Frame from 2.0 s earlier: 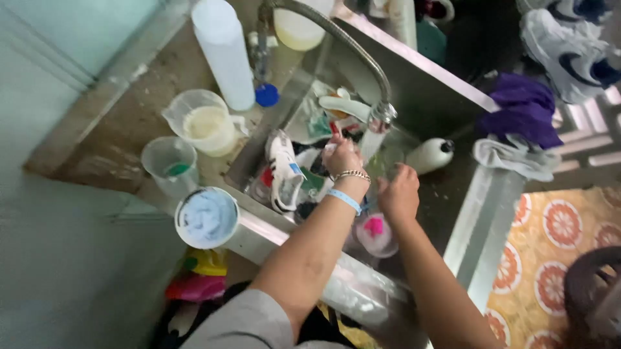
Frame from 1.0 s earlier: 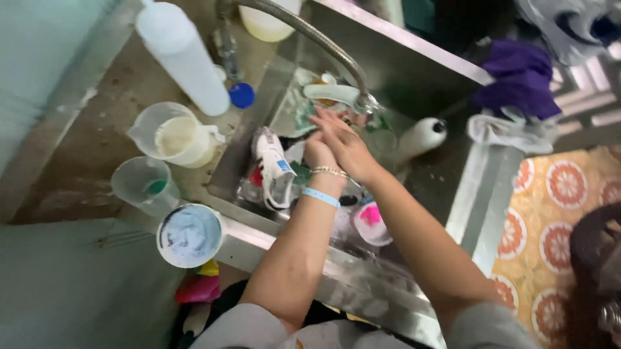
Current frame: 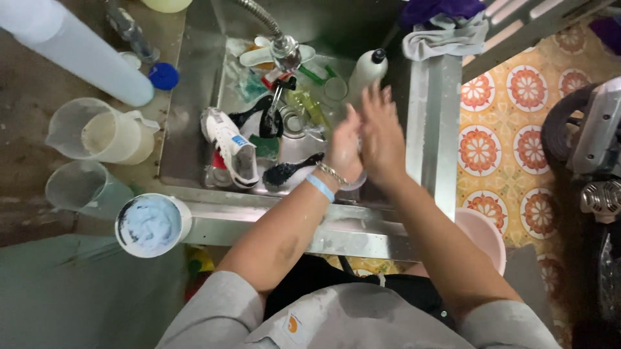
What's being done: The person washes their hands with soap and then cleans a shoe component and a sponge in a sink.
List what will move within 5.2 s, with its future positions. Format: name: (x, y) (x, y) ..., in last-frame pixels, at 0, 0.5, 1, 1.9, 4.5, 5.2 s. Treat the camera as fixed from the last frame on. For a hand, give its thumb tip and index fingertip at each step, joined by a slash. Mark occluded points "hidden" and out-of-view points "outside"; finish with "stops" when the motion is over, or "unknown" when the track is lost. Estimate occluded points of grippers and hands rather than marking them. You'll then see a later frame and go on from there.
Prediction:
left hand: (355, 99)/(379, 95) (353, 107)/(372, 98) (358, 108)/(381, 98) (347, 95)/(379, 91) (374, 118)/(362, 105) (357, 126)/(368, 123)
right hand: (367, 128)/(365, 92) (336, 141)/(333, 103) (365, 117)/(361, 79) (319, 143)/(324, 99) (361, 109)/(367, 69) (344, 123)/(355, 86)

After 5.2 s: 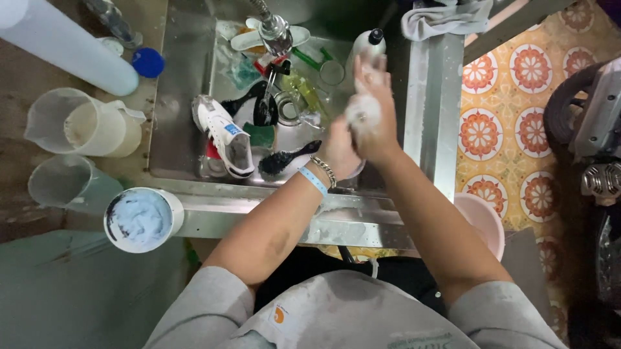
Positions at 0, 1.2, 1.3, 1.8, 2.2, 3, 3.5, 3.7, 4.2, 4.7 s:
white shoelaces: (357, 116) (352, 119) (354, 109) (327, 92) (331, 89) (329, 79) (324, 83) (331, 88) hidden hidden
left hand: (353, 111)/(364, 107) (275, 60)/(275, 71) (242, 45)/(227, 41) outside/(164, 6) outside (299, 47)/(308, 43) (282, 61)/(284, 71) (305, 72)/(314, 81) (335, 73)/(347, 70) (336, 71)/(368, 64)
right hand: (338, 108)/(350, 68) (351, 90)/(341, 99) (364, 63)/(358, 98) (322, 59)/(322, 74) (321, 58)/(320, 65) (317, 65)/(317, 72) (315, 54)/(311, 60) (340, 35)/(326, 72) (318, 111)/(319, 66) (351, 85)/(358, 46)

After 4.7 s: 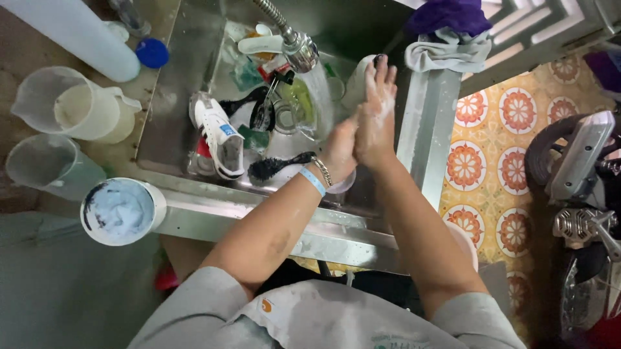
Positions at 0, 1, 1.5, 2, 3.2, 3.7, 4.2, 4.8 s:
white shoelaces: hidden hidden (341, 127) (311, 96) (327, 98) (318, 89) (342, 80) (340, 81)
left hand: (339, 91)/(370, 90) (341, 99)/(368, 93) (323, 86)/(349, 77) (294, 58)/(296, 56) (322, 84)/(328, 71) (297, 71)/(316, 76) (336, 76)/(339, 56) (321, 59)/(329, 73)
right hand: (352, 108)/(364, 71) (334, 106)/(347, 64) (341, 126)/(343, 96) (317, 75)/(313, 66) (399, 78)/(378, 47) (366, 74)/(345, 67) (334, 91)/(347, 66) (370, 74)/(346, 77)

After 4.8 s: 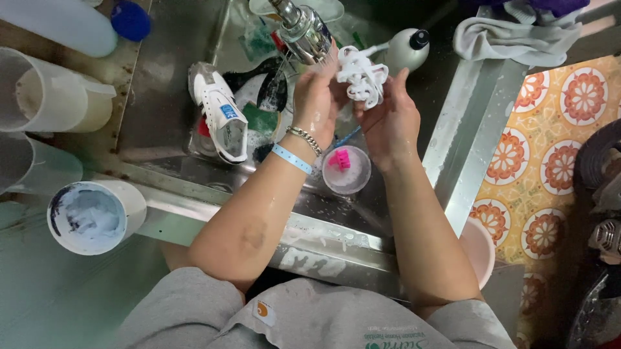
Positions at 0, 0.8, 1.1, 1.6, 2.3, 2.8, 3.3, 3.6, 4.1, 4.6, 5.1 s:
white shoelaces: (361, 76) (366, 135) (352, 128) hidden hidden (359, 133) hidden hidden hidden (336, 90) (337, 97)
left hand: (336, 47)/(347, 64) (374, 93)/(389, 79) (337, 80)/(375, 66) (361, 112)/(390, 87) (361, 94)/(399, 82) (365, 103)/(390, 82) (343, 98)/(385, 77) (351, 85)/(389, 72) (361, 95)/(388, 97) (293, 63)/(299, 55) (321, 54)/(325, 52)
right hand: (402, 69)/(370, 69) (379, 89)/(381, 47) (350, 138)/(362, 85) (350, 134)/(372, 70) (348, 134)/(366, 60) (359, 119)/(369, 68) (334, 136)/(344, 84) (324, 167)/(319, 109) (352, 126)/(373, 62) (347, 63)/(321, 73) (344, 39)/(320, 58)

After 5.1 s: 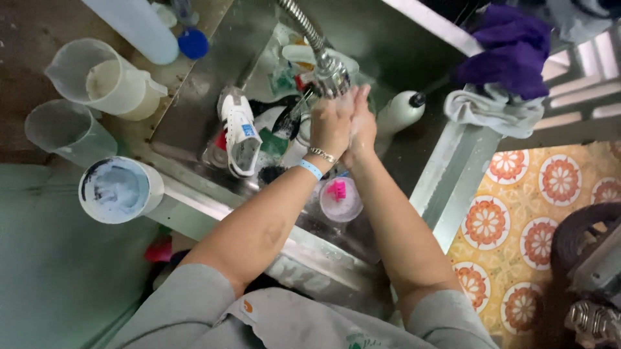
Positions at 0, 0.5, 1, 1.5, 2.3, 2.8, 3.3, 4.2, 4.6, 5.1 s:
white shoelaces: (346, 136) (346, 143) (347, 149) stops
white sneaker with black stripes: (239, 132) (239, 132) (239, 132) (235, 122) (320, 188) (341, 198) (321, 194) (290, 175) stops
white Adidas insole: hidden hidden hidden hidden hidden hidden hidden (265, 190) (265, 195) (279, 219)
pink scrub brush: (337, 189) (337, 189) (337, 189) (337, 189) (337, 189) (337, 189) (337, 189) (337, 189) (337, 197) (361, 208)
left hand: (341, 95)/(344, 95) (270, 27)/(272, 6) unknown
right hand: (363, 86)/(340, 99) (345, 115)/(344, 105) (348, 97)/(341, 89) (331, 109)/(336, 90) (314, 176)/(326, 161) (323, 225)/(370, 185) (329, 189)/(350, 161) (336, 207)/(331, 189) (336, 206)/(346, 191) (349, 218)/(368, 222)

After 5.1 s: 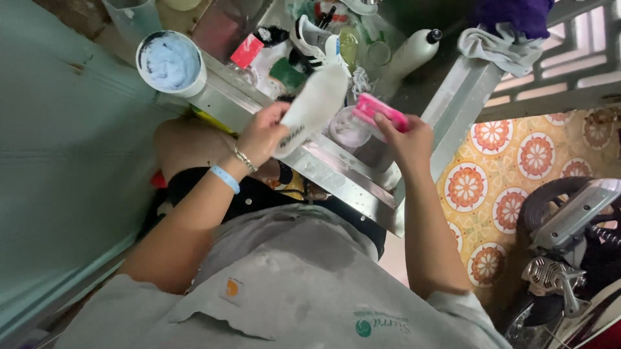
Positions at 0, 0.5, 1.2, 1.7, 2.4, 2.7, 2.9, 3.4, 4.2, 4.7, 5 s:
white Adidas insole: (312, 109) (322, 144) (329, 122) (330, 122) (331, 125) stops
pink scrub brush: (380, 113) (350, 149) (345, 155) (342, 162) (348, 155) (339, 156) (354, 138) (360, 141) (364, 152) (364, 151) (353, 154)
left hand: (290, 133)/(298, 109) (322, 179)/(309, 129) (323, 176)/(320, 121) (330, 175)/(322, 119) (325, 176)/(323, 122) (326, 176)/(328, 120) stops
right hand: (370, 119)/(385, 128) (341, 161)/(353, 134) (331, 174)/(342, 153) (327, 179)/(336, 158) (335, 173)/(341, 153) (335, 166)/(344, 158) (339, 160)/(349, 153) (342, 160)/(349, 145) (347, 174)/(352, 156) (346, 174)/(354, 151) (342, 173)/(350, 150)

